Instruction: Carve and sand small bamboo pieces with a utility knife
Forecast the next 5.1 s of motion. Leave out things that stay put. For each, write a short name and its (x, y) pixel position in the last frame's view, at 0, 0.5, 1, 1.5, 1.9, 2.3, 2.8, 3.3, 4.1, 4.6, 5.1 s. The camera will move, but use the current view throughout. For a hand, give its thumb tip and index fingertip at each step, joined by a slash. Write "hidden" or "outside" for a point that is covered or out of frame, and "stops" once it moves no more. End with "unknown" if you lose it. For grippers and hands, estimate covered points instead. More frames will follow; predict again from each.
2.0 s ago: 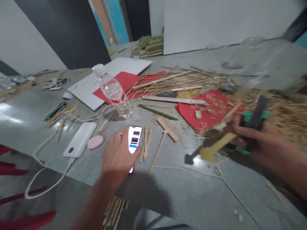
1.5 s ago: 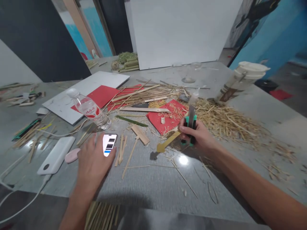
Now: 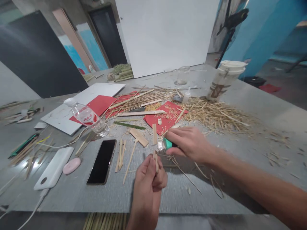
flat bamboo piece with arrow-shaped end: (155, 147) (161, 157) (160, 154) (165, 157) (159, 161) (169, 176) (158, 133) (172, 158) (169, 154) (176, 163) (163, 153)
green and black utility knife: (169, 144) (184, 106) (173, 157) (179, 135) (186, 146) (181, 137) (177, 141) (186, 139) (183, 158) (206, 104) (178, 157)
left hand: (154, 156)/(159, 169) (156, 165)/(162, 177) (158, 163)/(163, 175) (164, 165)/(169, 179) (155, 170)/(162, 184) (165, 190)/(173, 207) (161, 143)/(157, 155) (175, 171)/(175, 185) (170, 165)/(168, 179) (172, 170)/(173, 184) (166, 164)/(166, 177)
right hand: (165, 157)/(169, 144) (176, 115)/(182, 117) (172, 170)/(175, 154) (175, 142)/(182, 134) (184, 156)/(190, 146) (179, 141)/(185, 135) (174, 153)/(179, 144) (185, 142)/(191, 136) (182, 169)/(186, 154) (194, 111)/(203, 116) (180, 169)/(183, 155)

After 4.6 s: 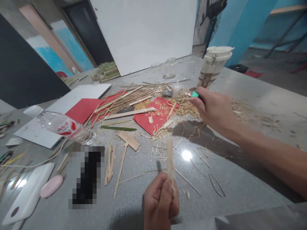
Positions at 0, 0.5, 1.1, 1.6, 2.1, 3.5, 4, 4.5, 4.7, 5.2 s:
flat bamboo piece with arrow-shaped end: (170, 166) (156, 156) (172, 172) (154, 155) (164, 163) (173, 166) (154, 151) (164, 163) (174, 167) (155, 157)
green and black utility knife: (196, 96) (172, 159) (194, 94) (171, 156) (190, 107) (179, 117) (174, 154) (179, 132) (180, 120) (171, 160)
left hand: (165, 177)/(169, 191) (158, 170)/(160, 183) (164, 180)/(169, 200) (154, 166)/(158, 185) (161, 174)/(164, 191) (163, 181)/(169, 203) (154, 162)/(158, 180) (162, 176)/(170, 193) (164, 181)/(173, 200) (152, 169)/(159, 181)
right hand: (184, 105)/(194, 110) (174, 175)/(177, 155) (184, 105)/(195, 109) (170, 169)/(176, 154) (180, 117)/(190, 118) (180, 119)/(191, 119) (174, 172)/(176, 153) (174, 146)/(184, 135) (175, 128)/(185, 124) (172, 180)/(175, 159)

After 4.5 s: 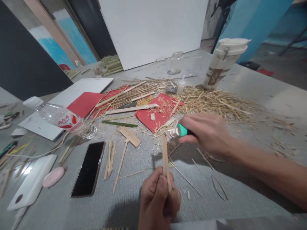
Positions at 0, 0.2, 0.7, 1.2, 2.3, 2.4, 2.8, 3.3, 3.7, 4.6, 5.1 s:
flat bamboo piece with arrow-shaped end: (166, 162) (176, 167) (156, 155) (159, 156) (155, 154) (154, 153) (197, 182) (164, 159) (156, 158) (140, 171) (138, 168)
green and black utility knife: (183, 130) (185, 117) (173, 159) (176, 147) (182, 139) (175, 157) (191, 106) (189, 131) (192, 135) (187, 135) (185, 134)
left hand: (163, 175)/(170, 193) (165, 180)/(173, 200) (153, 167)/(159, 179) (156, 166)/(162, 180) (153, 165)/(161, 178) (152, 165)/(159, 178) (178, 185)/(179, 206) (150, 158)/(152, 156) (156, 166)/(148, 155) (133, 150)/(144, 163) (133, 150)/(145, 161)
right hand: (177, 145)/(188, 134) (180, 126)/(190, 123) (173, 180)/(177, 158) (177, 157)/(184, 146) (181, 147)/(187, 140) (177, 171)/(182, 154) (184, 115)/(194, 121) (173, 147)/(178, 145) (172, 150)/(177, 147) (171, 143)/(176, 148) (171, 142)/(176, 147)

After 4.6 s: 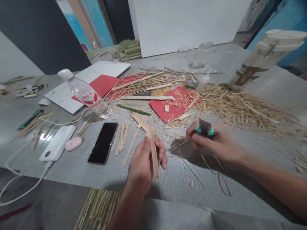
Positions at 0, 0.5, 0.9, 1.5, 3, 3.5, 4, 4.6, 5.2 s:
flat bamboo piece with arrow-shaped end: (154, 152) (152, 150) (152, 148) (152, 147) (171, 143) (163, 110) (169, 115) (172, 122) (177, 126)
green and black utility knife: (205, 130) (204, 128) (204, 129) (203, 128) (198, 141) (189, 122) (183, 125) (196, 109) (204, 103)
left hand: (150, 132)/(157, 147) (150, 132)/(158, 146) (152, 133)/(159, 144) (153, 135)/(160, 138) unknown
right hand: (187, 134)/(189, 140) (187, 133)/(190, 139) (187, 133)/(190, 139) (189, 133)/(189, 139) (186, 145)/(186, 145) (176, 126)/(182, 128) (185, 130)/(182, 126) (195, 114)/(193, 111) (201, 109)/(200, 109)

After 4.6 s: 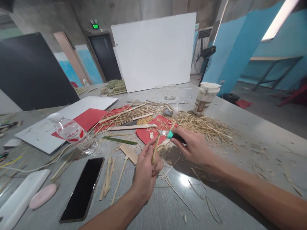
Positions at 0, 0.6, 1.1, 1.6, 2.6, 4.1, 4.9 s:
green and black utility knife: (172, 135) (176, 130) (166, 154) (168, 149) (175, 138) (173, 140) (171, 140)
right hand: (172, 140)/(171, 137) (175, 135)/(175, 134) (167, 158)/(165, 155) (170, 151)/(168, 149) (175, 142)/(173, 139) (174, 144)/(172, 142) (172, 145)/(172, 143)

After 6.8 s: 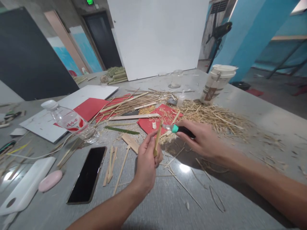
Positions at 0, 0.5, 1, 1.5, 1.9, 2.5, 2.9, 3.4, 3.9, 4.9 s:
flat bamboo piece with arrow-shaped end: (157, 140) (158, 138) (157, 137) (158, 138) (158, 138) (167, 143) (171, 145) (172, 146) (173, 146) (163, 140)
green and black utility knife: (177, 129) (178, 126) (177, 126) (177, 127) (177, 127) (192, 122) (197, 124) (195, 126) stops
left hand: (155, 135)/(159, 132) (156, 134)/(160, 131) (156, 133)/(160, 132) (157, 135)/(160, 133) (158, 136)/(162, 135) (163, 139)/(168, 139) (167, 142)/(172, 143) (168, 142)/(174, 144) (173, 145)/(178, 145) (166, 145)/(158, 139)
right hand: (178, 133)/(176, 130) (178, 130)/(178, 126) (177, 130)/(178, 126) (176, 131)/(177, 127) (177, 129)/(180, 126) (181, 126)/(181, 126) (180, 130)/(179, 129) (182, 128)/(179, 131) (181, 129)/(181, 135) (180, 129)/(178, 130)

